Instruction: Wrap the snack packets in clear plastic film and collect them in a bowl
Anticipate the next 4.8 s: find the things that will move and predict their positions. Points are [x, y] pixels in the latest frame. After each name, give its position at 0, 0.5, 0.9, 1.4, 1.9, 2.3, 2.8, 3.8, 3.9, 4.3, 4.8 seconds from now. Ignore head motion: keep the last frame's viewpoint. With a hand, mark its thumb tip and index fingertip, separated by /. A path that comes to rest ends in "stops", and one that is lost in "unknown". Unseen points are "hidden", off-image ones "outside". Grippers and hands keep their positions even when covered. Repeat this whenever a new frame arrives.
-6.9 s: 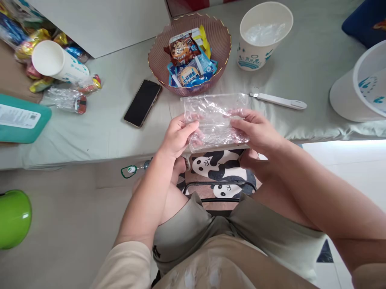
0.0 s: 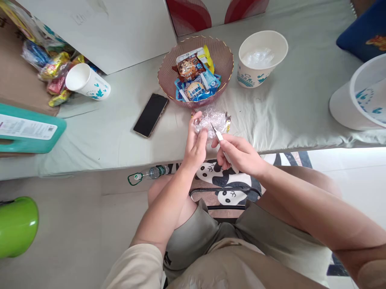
clear plastic film: [208, 124] [181, 112] [193, 124] [219, 127] [242, 106] [226, 111] [228, 116] [247, 109] [251, 110] [260, 107] [253, 106]
brown snack packets: [208, 125] [184, 116] [198, 126] [208, 133] [218, 127] [216, 124] [219, 137] [227, 131] [230, 130] [237, 128] [240, 119]
white utility knife: [224, 146] [215, 152] [271, 107] [280, 117] stops
left hand: [205, 127]/[204, 112] [170, 114]/[178, 104] [186, 124]/[187, 110] [205, 127]/[195, 122] [216, 131]/[205, 123] [207, 129]/[203, 109] [218, 143]/[210, 114] [211, 123]/[224, 116] [223, 130]/[228, 117] [225, 127]/[213, 129] [213, 114]/[208, 117]
right hand: [214, 139]/[213, 150] [206, 153]/[218, 167] [264, 107]/[268, 107] [237, 115]/[239, 127] [226, 140]/[227, 121] [216, 168]/[214, 172] [228, 130]/[234, 133] [229, 132]/[230, 120] [223, 137]/[227, 122] [226, 130]/[241, 116] [249, 112]/[250, 101]

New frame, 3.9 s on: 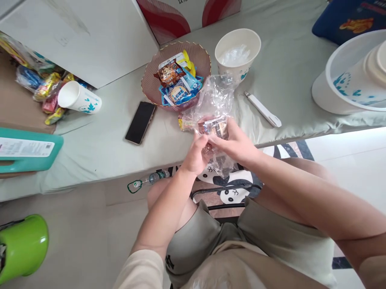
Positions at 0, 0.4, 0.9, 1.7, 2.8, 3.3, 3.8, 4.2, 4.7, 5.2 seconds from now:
clear plastic film: [217, 108] [220, 103] [208, 105] [193, 132] [115, 165] [132, 162] [155, 155] [177, 148] [185, 142] [171, 133]
brown snack packets: [215, 129] [221, 126] [223, 118] [223, 125] [204, 150] [213, 46] [196, 66] stops
left hand: [203, 130]/[212, 116] [207, 127]/[197, 130] [194, 115]/[192, 119] [165, 110]/[166, 129] [32, 128]/[86, 110] [50, 152]/[85, 160] [70, 149]/[120, 163] [128, 124]/[132, 141] [128, 128]/[137, 135] [112, 131]/[121, 137]
right hand: [204, 137]/[211, 122] [208, 130]/[223, 114] [225, 110]/[229, 99] [230, 107]/[214, 113] [204, 145]/[193, 134] [185, 75]/[191, 39] [187, 168]/[187, 124] [211, 108]/[216, 117] [227, 110]/[231, 98] [227, 98]/[230, 100]

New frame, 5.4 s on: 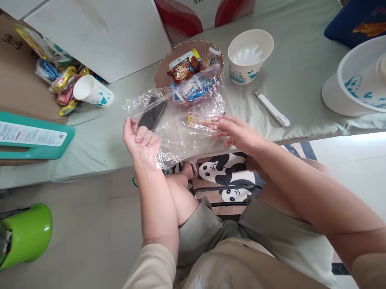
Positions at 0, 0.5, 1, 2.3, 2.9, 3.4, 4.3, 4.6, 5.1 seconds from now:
clear plastic film: [178, 124] [190, 126] [206, 116] [193, 131] [200, 126] [202, 126] [200, 128] [194, 129] [188, 133]
left hand: [125, 121]/[135, 122] [136, 118]/[146, 123] [125, 121]/[134, 131] [154, 113]/[154, 123] [160, 120]/[161, 128] [159, 123]/[160, 127] [158, 124]/[158, 128] [162, 123]/[161, 128] [158, 123]/[158, 128]
right hand: [212, 121]/[212, 123] [230, 99]/[231, 113] [260, 85]/[268, 102] [226, 122]/[231, 103] [229, 130]/[232, 120] [245, 128]/[241, 117] [246, 129]/[246, 124] [222, 146]/[217, 144] [228, 148]/[223, 151]

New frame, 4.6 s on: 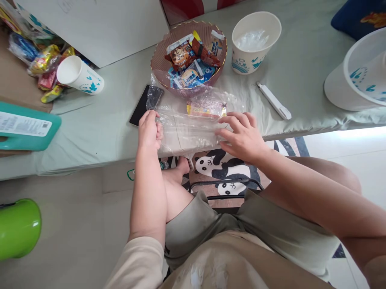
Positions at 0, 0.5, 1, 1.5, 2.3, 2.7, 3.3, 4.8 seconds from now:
clear plastic film: [193, 120] [187, 125] [186, 127] [185, 128] [183, 128] [185, 128] [189, 125] [211, 143]
left hand: [159, 113]/[157, 118] [155, 113]/[154, 118] [154, 114]/[154, 119] [153, 114]/[153, 119] [149, 115]/[148, 119] [150, 119]/[151, 121] [151, 118]/[152, 121] [170, 122]/[168, 123]
right hand: [222, 139]/[217, 137] [228, 140]/[223, 144] [222, 141]/[221, 143] [222, 143]/[222, 145] [225, 142]/[228, 146] [233, 144]/[237, 149] [254, 122]/[244, 119] [249, 129]/[248, 138]

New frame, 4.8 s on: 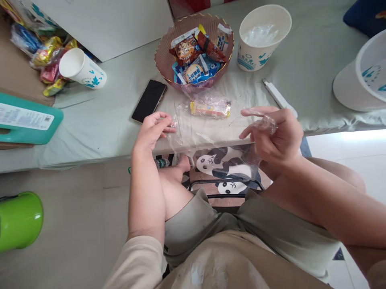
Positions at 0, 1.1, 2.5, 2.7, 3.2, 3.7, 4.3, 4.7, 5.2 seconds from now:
clear plastic film: [214, 140] [208, 126] [223, 119] [223, 119] [228, 122] [230, 127] [226, 128] [220, 129] [216, 130]
left hand: [173, 118]/[170, 119] [175, 103]/[160, 108] [173, 116]/[175, 116] [183, 120]/[180, 113] [184, 131]/[189, 135] [189, 142]/[196, 147] [183, 127]/[183, 121] [191, 120]/[185, 118] [178, 111]/[172, 105]
right hand: [255, 126]/[254, 135] [237, 128]/[241, 108] [261, 107]/[253, 115] [260, 111]/[254, 116] [261, 111]/[255, 114] [263, 121]/[261, 119] [269, 109]/[267, 95] [250, 110]/[254, 109] [258, 121]/[257, 112]

